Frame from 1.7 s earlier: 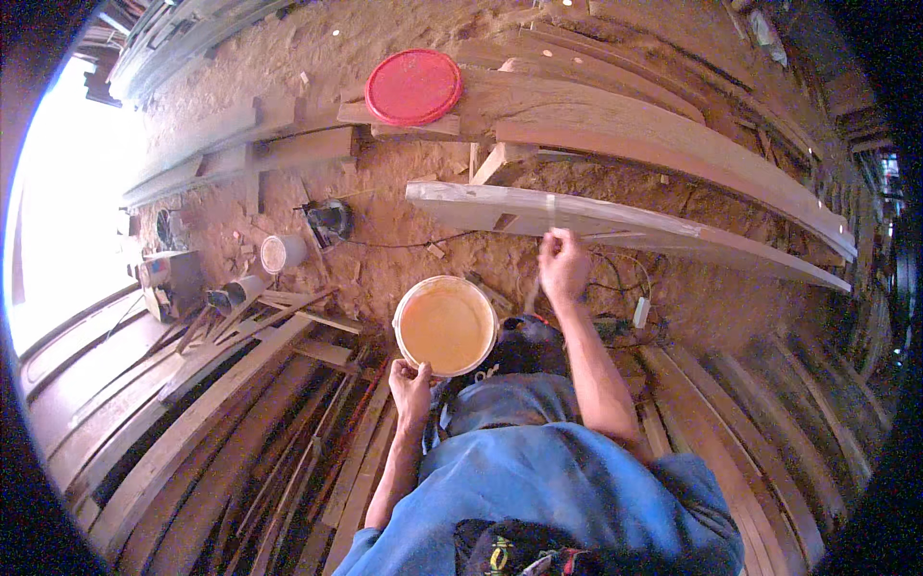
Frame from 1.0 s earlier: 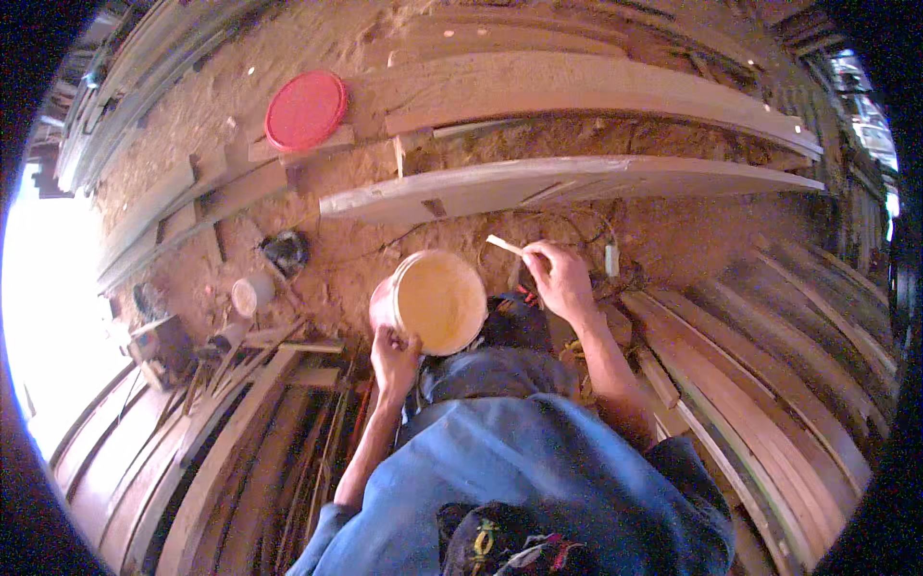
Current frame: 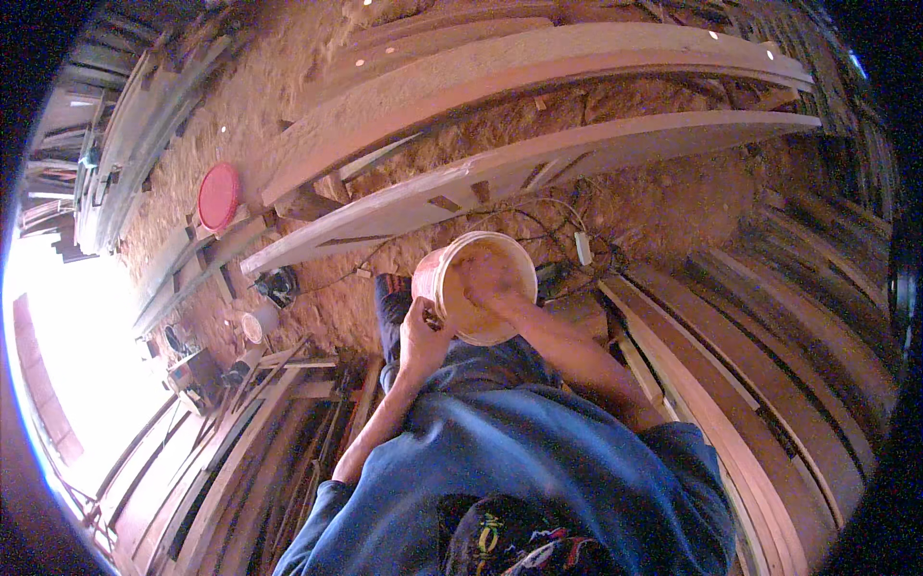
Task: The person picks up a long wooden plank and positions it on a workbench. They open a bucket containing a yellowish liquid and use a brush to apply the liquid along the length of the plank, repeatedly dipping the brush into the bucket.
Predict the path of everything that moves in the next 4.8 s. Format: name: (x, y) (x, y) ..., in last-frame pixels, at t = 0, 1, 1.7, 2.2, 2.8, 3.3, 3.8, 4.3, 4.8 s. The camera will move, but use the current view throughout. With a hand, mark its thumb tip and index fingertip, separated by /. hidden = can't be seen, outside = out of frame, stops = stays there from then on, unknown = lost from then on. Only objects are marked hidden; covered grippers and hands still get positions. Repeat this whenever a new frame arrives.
white plastic glue bucket: (470, 287) (441, 282) (452, 270) (460, 272) (446, 275) (439, 284) (433, 288) (422, 300) (419, 308)
small glue brush: (507, 251) (466, 277) (552, 170) (588, 151) (603, 145) (540, 156) (559, 151) (479, 175) (489, 174)
left hand: (453, 316)/(434, 314) (422, 308)/(407, 307) (426, 304)/(414, 305) (433, 306)/(424, 305) (421, 310)/(412, 311) (413, 320)/(404, 320) (410, 324)/(400, 323) (403, 339)/(394, 339) (402, 346)/(394, 348)
right hand: (469, 280)/(467, 273) (483, 293)/(490, 287) (564, 185)/(557, 187) (590, 164)/(595, 163) (599, 161)/(602, 162) (540, 173)/(547, 173) (555, 168)/(563, 169) (487, 195)/(491, 193) (489, 192)/(495, 191)

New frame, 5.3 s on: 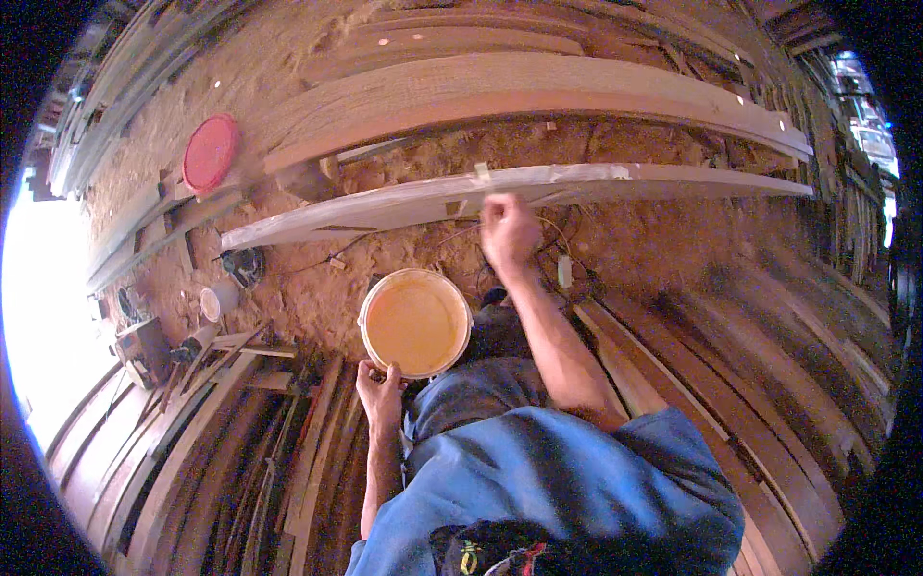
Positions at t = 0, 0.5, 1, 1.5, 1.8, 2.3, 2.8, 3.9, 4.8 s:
white plastic glue bucket: (415, 323) (384, 335) (384, 327) (419, 312) (437, 307) (441, 306) (424, 322) (422, 315) (416, 304)
small glue brush: (485, 181) (457, 191) (491, 194) (620, 183) (597, 181) (503, 237) hidden hidden (439, 301)
left hand: (395, 362)/(385, 364) (369, 373)/(360, 377) (366, 365)/(357, 368) (394, 347)/(385, 346) (408, 340)/(396, 336) (414, 343)/(403, 345) (421, 350)/(404, 349) (413, 344)/(394, 341) (400, 337)/(384, 335)
right hand: (482, 204)/(487, 206) (463, 209)/(471, 209) (504, 214)/(509, 212) (614, 203)/(617, 202) (600, 198)/(604, 200) (522, 253)/(524, 252) (440, 322)/(442, 316) (436, 311)/(435, 301) (457, 309)/(467, 299)

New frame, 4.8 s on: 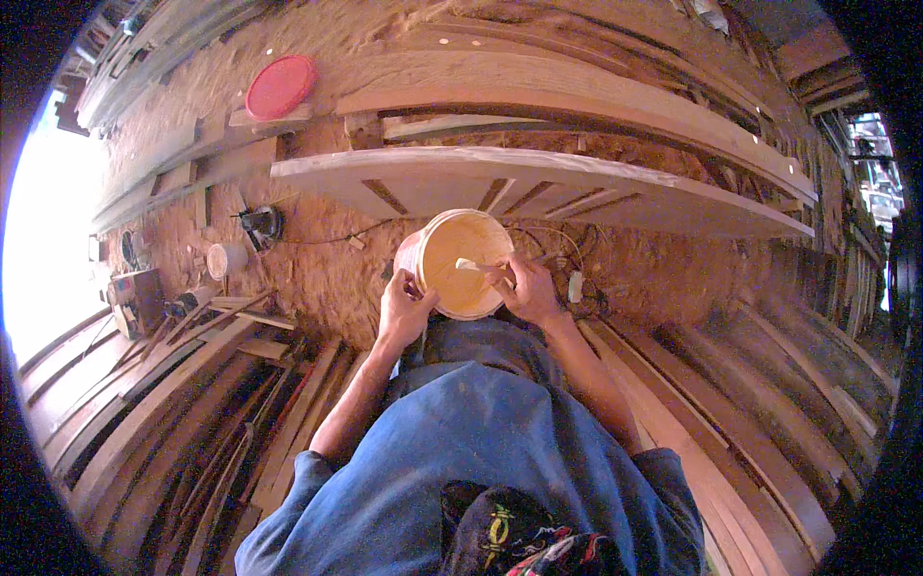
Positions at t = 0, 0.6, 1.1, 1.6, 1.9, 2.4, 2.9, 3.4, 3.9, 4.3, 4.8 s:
white plastic glue bucket: (456, 264) (466, 267) (529, 258) (579, 254) (580, 265) (568, 262) (563, 269) (562, 264) (549, 266) (533, 271) (531, 269)
small glue brush: (476, 266) (489, 264) (572, 243) (708, 201) (695, 203) (703, 206) (699, 204) (689, 202) (663, 193) (682, 198) (658, 194)
left hand: (434, 293)/(418, 289) (441, 292)/(425, 289) (502, 285)/(490, 284) (560, 280)/(550, 276) (561, 287)/(550, 284) (546, 287)/(535, 281) (545, 297)/(535, 293) (542, 293)/(533, 290) (528, 293)/(517, 291) (509, 299)/(500, 298) (509, 297)/(500, 294)
right hand: (493, 275)/(501, 269) (505, 277)/(510, 271) (589, 255)/(577, 256) (707, 213)/(695, 210) (692, 210)/(688, 215) (705, 216)/(700, 218) (698, 215)/(698, 215) (686, 215)/(686, 214) (661, 207)/(662, 208) (674, 206)/(674, 206) (654, 206)/(655, 207)

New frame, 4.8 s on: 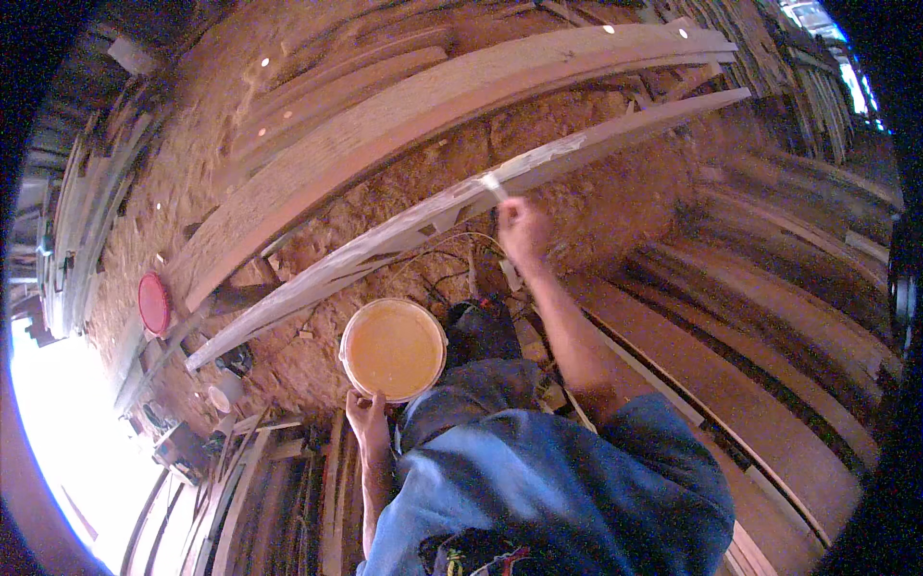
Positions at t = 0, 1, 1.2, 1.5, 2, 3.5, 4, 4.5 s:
white plastic glue bucket: (392, 350) (401, 342) (405, 341) (411, 336) (416, 335) (363, 372) (355, 374) (356, 377)
small glue brush: (496, 189) (511, 183) (588, 147) (567, 159) (549, 154) (457, 201) (359, 258) (446, 191)
left hand: (380, 388)/(372, 388) (388, 383)/(380, 377) (392, 381)/(383, 374) (396, 378)/(386, 371) (403, 375)/(395, 374) (357, 409)/(351, 412) stops
right hand: (497, 205)/(500, 205) (528, 200)/(529, 200) (587, 163)/(589, 164) (571, 173)/(573, 172) (556, 168)/(558, 162) (458, 221)/(463, 219) (380, 272)/(385, 269) (447, 207)/(456, 204)

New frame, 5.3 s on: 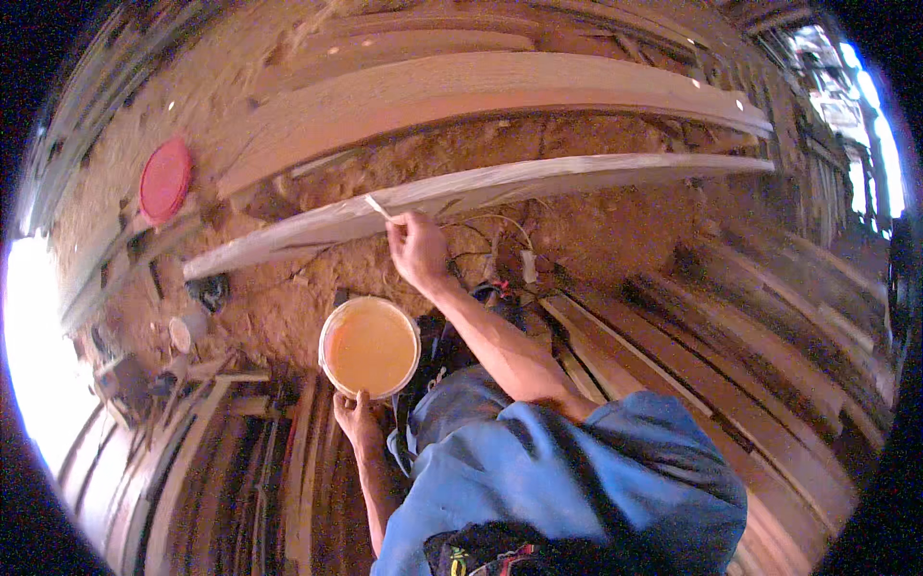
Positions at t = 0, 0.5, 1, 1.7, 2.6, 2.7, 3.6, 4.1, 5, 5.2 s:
white plastic glue bucket: (369, 347) (401, 326) (470, 333) (648, 305) (721, 270) (725, 266) (747, 251) (756, 243) stops
small glue brush: (379, 209) (542, 187) (728, 183) hidden (742, 290) (742, 284) (757, 246) (775, 224) (779, 182) (775, 184)
left hand: (364, 387)/(358, 388) (385, 366)/(377, 365) (436, 385)/(426, 369) (629, 338)/(611, 326) (712, 287)/(701, 267) (718, 282)/(706, 264) (745, 268)/(739, 261) (758, 260)/(751, 254) (765, 259)/(756, 249) (759, 260)/(746, 246)
right hand: (393, 224)/(401, 224) (551, 208)/(554, 207) (710, 198)/(714, 201) (611, 300)/(607, 295) (749, 305)/(745, 301) (749, 299)/(745, 297) (762, 258)/(758, 256) (781, 233)/(773, 230) (781, 190)/(777, 189) (774, 191)/(773, 193)

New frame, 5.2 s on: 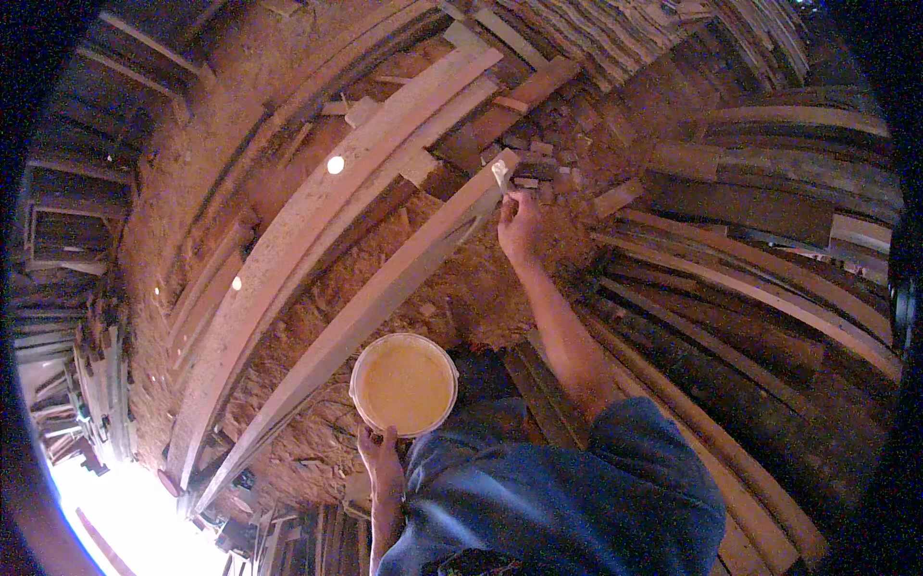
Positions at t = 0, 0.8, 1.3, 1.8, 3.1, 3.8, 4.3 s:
small glue brush: (502, 179) (483, 192) (474, 200) (441, 224) (488, 179) (508, 167) (507, 166)
right hand: (502, 196)/(510, 195) (498, 199)/(501, 199) (481, 213)/(485, 209) (452, 240)/(456, 239) (501, 193)/(504, 192) (515, 180)/(519, 180) (514, 181)/(521, 178)

